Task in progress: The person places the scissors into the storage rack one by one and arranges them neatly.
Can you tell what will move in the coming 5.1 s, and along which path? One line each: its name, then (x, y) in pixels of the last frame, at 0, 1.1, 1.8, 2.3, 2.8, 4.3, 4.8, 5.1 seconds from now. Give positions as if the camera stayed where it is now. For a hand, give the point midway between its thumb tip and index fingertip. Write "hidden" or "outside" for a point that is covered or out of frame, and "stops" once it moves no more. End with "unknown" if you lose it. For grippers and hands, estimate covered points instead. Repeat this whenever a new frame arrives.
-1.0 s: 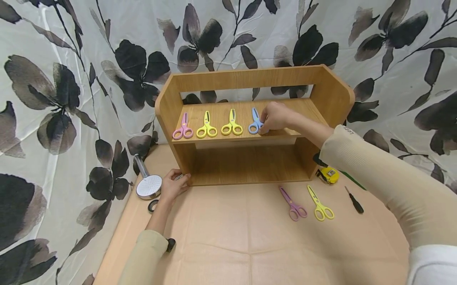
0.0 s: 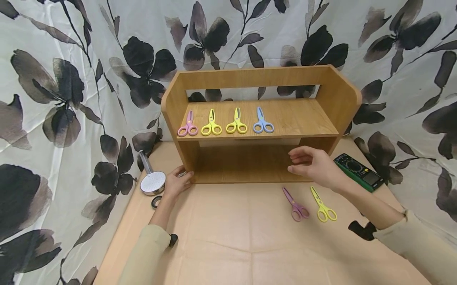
pink-purple scissors: (295, 206) (295, 206) (294, 206) (293, 207) (293, 207) (296, 168) (299, 140) (294, 126)
right hand: (289, 163) (300, 213) (299, 216) (299, 217) (299, 218) (302, 179) (303, 149) (296, 132)

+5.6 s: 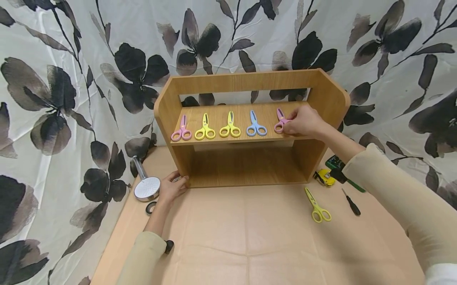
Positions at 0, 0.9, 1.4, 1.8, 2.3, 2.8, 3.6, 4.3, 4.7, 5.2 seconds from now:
right hand: (284, 126) (290, 127) (288, 130) (288, 129) (299, 136) (315, 181) (323, 209) (322, 214) stops

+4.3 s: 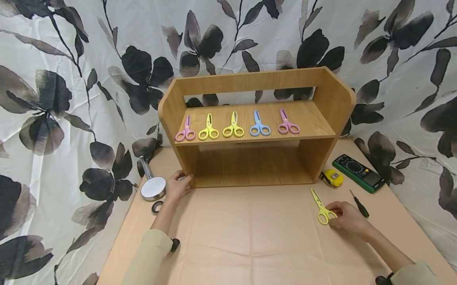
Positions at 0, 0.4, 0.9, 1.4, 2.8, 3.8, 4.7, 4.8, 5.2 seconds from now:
yellow scissors: (322, 208) (322, 208) (323, 208) (324, 207) (316, 180) (315, 125) (308, 121) stops
right hand: (328, 217) (328, 217) (329, 217) (330, 215) (321, 189) (320, 131) (314, 126) stops

